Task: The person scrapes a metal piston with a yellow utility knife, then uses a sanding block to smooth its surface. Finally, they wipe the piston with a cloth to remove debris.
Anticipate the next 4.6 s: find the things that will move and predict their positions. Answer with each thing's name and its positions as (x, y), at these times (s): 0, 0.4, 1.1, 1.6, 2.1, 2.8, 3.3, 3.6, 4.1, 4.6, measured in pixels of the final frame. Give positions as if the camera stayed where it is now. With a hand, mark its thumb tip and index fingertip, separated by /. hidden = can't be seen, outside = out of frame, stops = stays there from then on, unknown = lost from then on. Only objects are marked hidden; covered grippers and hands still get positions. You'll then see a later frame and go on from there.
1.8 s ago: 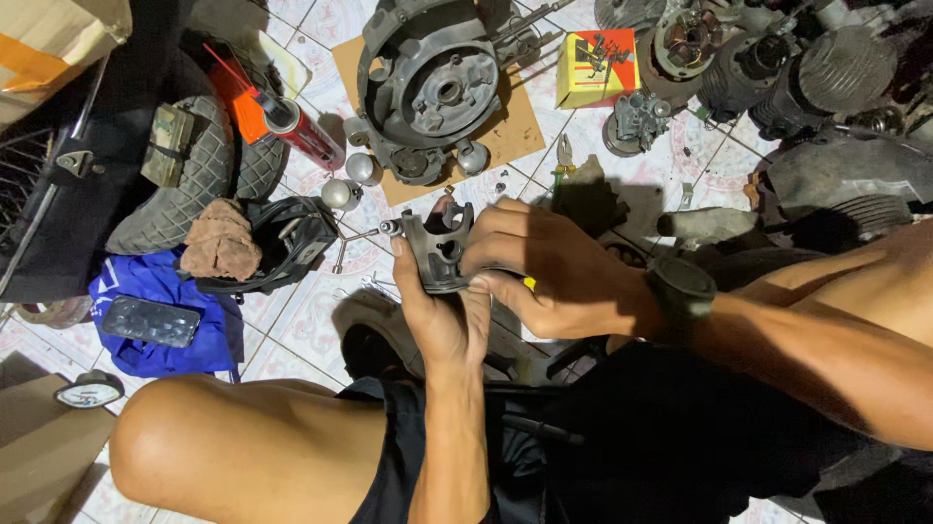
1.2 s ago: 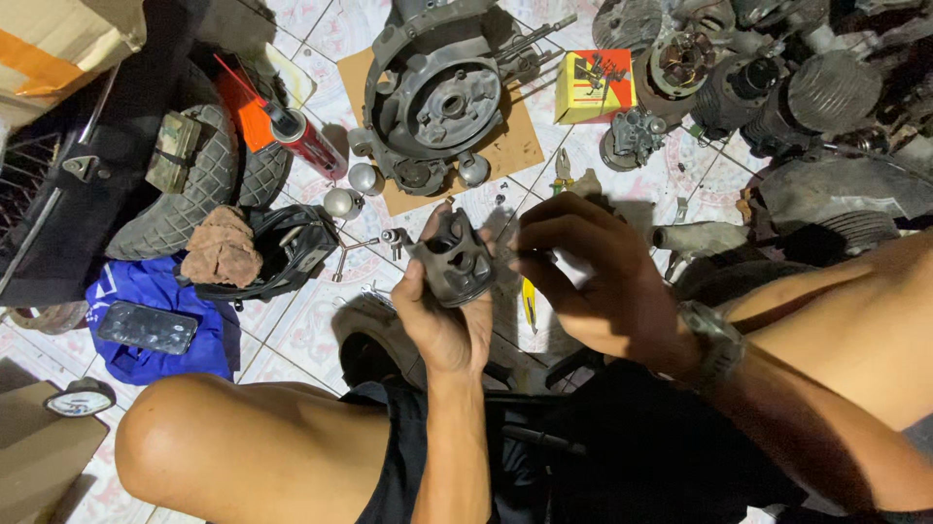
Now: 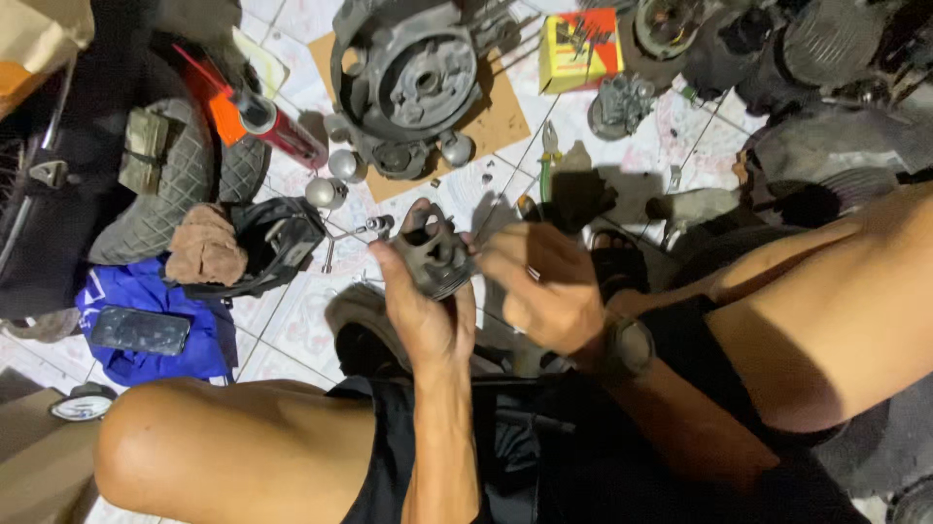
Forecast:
metal piston: (433, 253) (422, 245) (426, 247) (426, 248) (426, 256) (429, 255) (442, 261) (441, 270) (443, 282) (446, 294)
folded gray sandpaper: (483, 259) (489, 248) (479, 267) (475, 288) (478, 280) (495, 259) (486, 293) (497, 290) (500, 321) (509, 326)
left hand: (371, 245)/(418, 214) (353, 239)/(403, 202) (370, 250)/(400, 200) (382, 269)/(386, 216) (370, 280)/(380, 221) (365, 266)/(395, 206) (373, 268)/(414, 212) (377, 280)/(412, 216) (371, 295)/(407, 230) (372, 310)/(417, 232)
right hand: (512, 279)/(477, 264) (492, 236)/(497, 223) (477, 258)/(484, 242) (480, 264)/(489, 268) (487, 250)/(499, 255) (496, 233)/(505, 241) (489, 310)/(475, 331) (514, 298)/(488, 309) (515, 345)/(498, 365) (540, 326)/(500, 341)

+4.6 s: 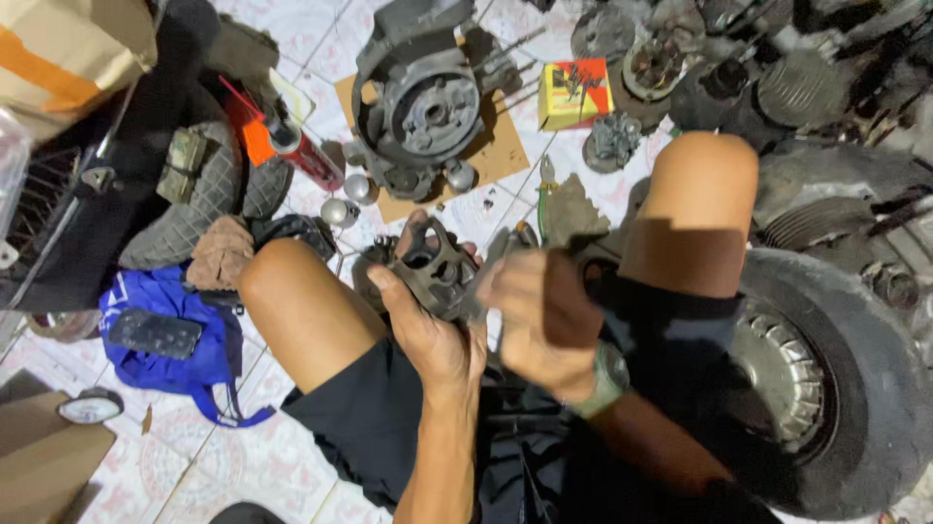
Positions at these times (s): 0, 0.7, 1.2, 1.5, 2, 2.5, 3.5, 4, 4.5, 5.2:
folded gray sandpaper: (484, 277) (480, 292) (489, 272) (488, 274) (484, 269) (492, 281) (493, 262) (478, 255) (492, 262) (490, 277)
left hand: (373, 275)/(416, 216) (381, 271)/(403, 215) (401, 267)/(415, 225) (387, 263)/(414, 230) (395, 266)/(421, 240) (381, 263)/(423, 222) (387, 261)/(413, 226) (390, 261)/(408, 232) (397, 258)/(415, 229) (397, 257)/(413, 230)
right hand: (510, 276)/(477, 289) (496, 331)/(472, 322) (498, 289)/(481, 295) (488, 296)/(477, 304) (479, 297)/(471, 302) (498, 277)/(494, 267) (503, 254)/(511, 231) (489, 270)/(482, 247) (495, 272)/(499, 256) (483, 277)/(470, 264)

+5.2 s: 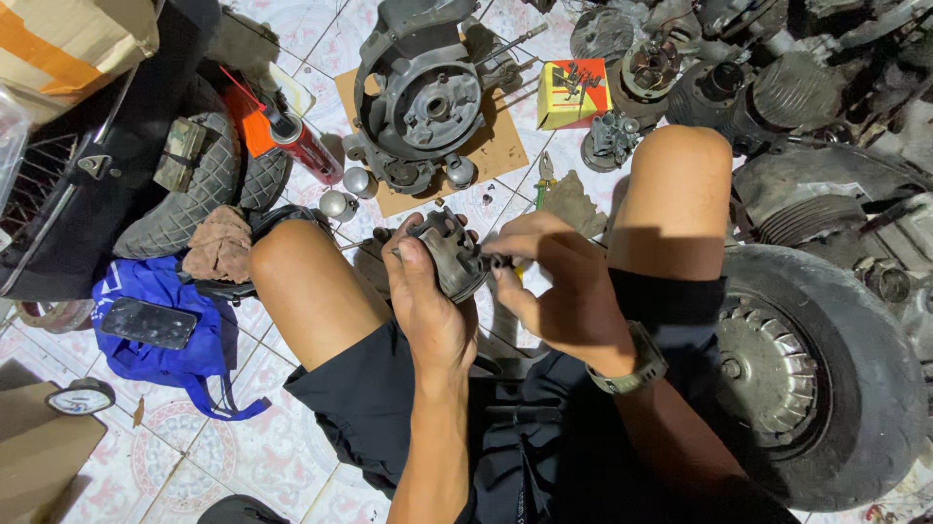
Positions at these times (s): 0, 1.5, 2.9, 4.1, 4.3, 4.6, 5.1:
metal piston: (449, 258) (448, 269) (449, 265) (436, 265) (433, 270) (433, 273) (452, 264)
left hand: (405, 244)/(420, 220) (392, 266)/(416, 229) (398, 262)/(409, 234) (366, 267)/(420, 209) (357, 266)/(426, 207) (357, 267)/(431, 204) (396, 255)/(436, 204)
right hand: (491, 263)/(479, 249) (522, 270)/(486, 274) (525, 255)/(489, 268) (518, 259)/(487, 268) (535, 251)/(501, 258) (533, 251)/(507, 260) (523, 295)/(486, 269)

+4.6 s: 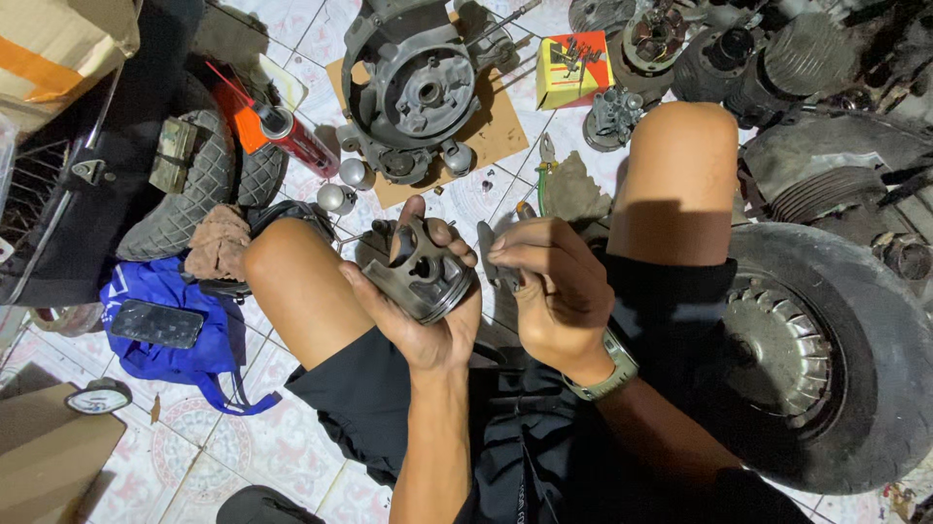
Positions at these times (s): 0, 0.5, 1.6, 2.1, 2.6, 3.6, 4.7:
metal piston: (421, 272) (440, 263) stops
folded gray sandpaper: (494, 256) (485, 259) (483, 284) (480, 279) (486, 267) (479, 260) (508, 254)
left hand: (340, 271)/(416, 200) (379, 257)/(421, 200) (369, 262)/(412, 206) (371, 262)/(411, 210) (376, 261)/(413, 210) (373, 268)/(406, 216) (365, 257)/(419, 196)
right hand: (517, 251)/(490, 261) (508, 298)/(469, 270) (497, 335)/(468, 308) (497, 326)/(474, 301) (509, 326)/(476, 284) (514, 274)/(471, 269) (532, 252)/(497, 254)

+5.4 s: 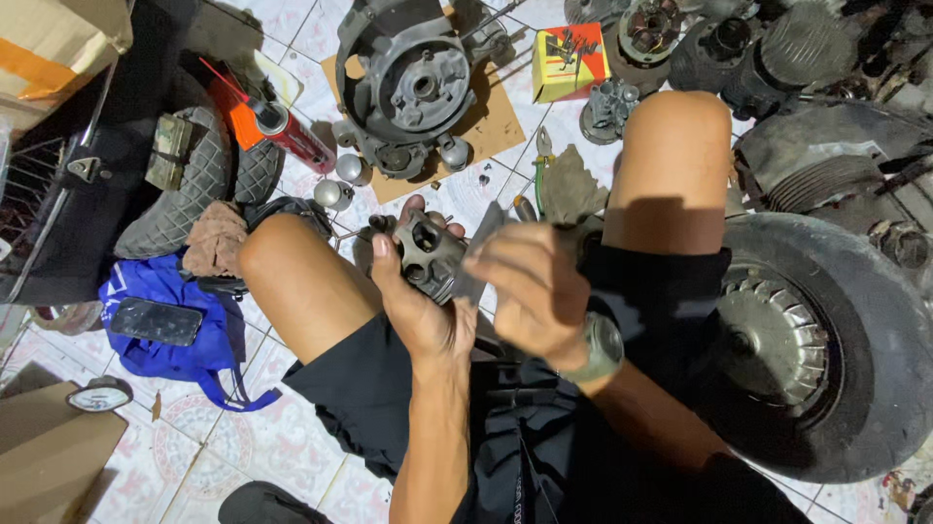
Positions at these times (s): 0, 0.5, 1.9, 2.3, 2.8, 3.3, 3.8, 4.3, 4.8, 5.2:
metal piston: (430, 258) (428, 263) (430, 269) (427, 270) stops
folded gray sandpaper: (477, 255) (469, 275) (473, 288) (467, 290) (478, 270) (469, 286) (481, 268) (465, 293) (478, 265) (501, 250)
left hand: (378, 246)/(416, 203) (380, 245)/(417, 204) (379, 253)/(422, 208) (384, 255)/(419, 207) (383, 256)/(419, 212) (377, 261)/(412, 216) (381, 259)/(418, 217) (376, 259)/(412, 216) (376, 260)/(414, 214) (363, 262)/(423, 215)
right hand: (501, 274)/(467, 268) (492, 323)/(460, 300) (494, 328)/(458, 309) (483, 330)/(454, 317) (499, 294)/(469, 280) (485, 339)/(459, 310) (507, 292)/(471, 282) (484, 333)/(456, 316) (504, 277)/(467, 277) (528, 250)/(496, 256)

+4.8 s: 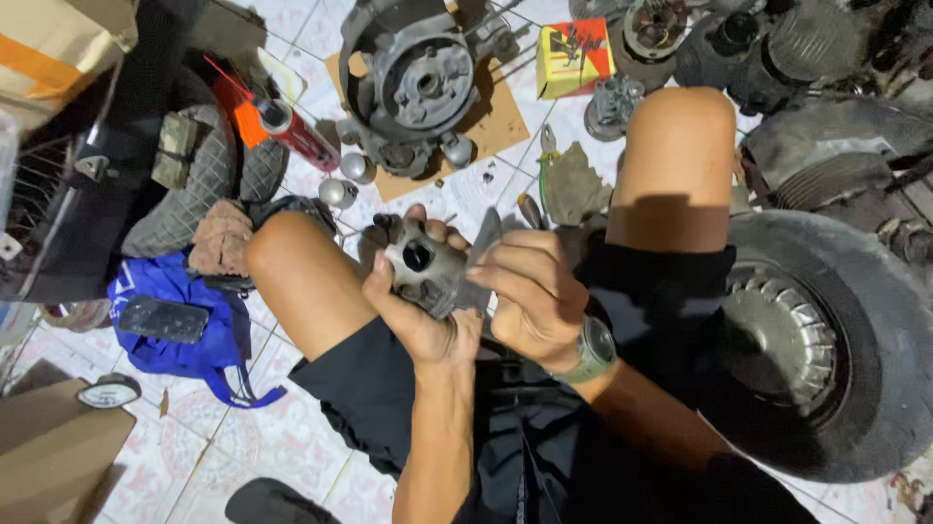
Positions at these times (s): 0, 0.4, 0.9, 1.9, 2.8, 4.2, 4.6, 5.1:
metal piston: (424, 271) (427, 274) (433, 254) stops
folded gray sandpaper: (480, 262) (503, 247) (504, 238) (469, 277) (478, 264) (502, 251) (472, 281) (481, 261)
left hand: (377, 258)/(416, 212) (365, 260)/(425, 212) (380, 249)/(415, 189) (405, 247)/(409, 209) (407, 242)/(408, 209) (378, 251)/(422, 187) (388, 252)/(407, 205) (389, 247)/(414, 207)
right hand: (506, 275)/(469, 274) (531, 247)/(498, 253) (546, 244)/(505, 243) (485, 300)/(455, 296) (495, 302)/(473, 276) (525, 256)/(493, 264) (483, 329)/(458, 301) (506, 284)/(473, 269)

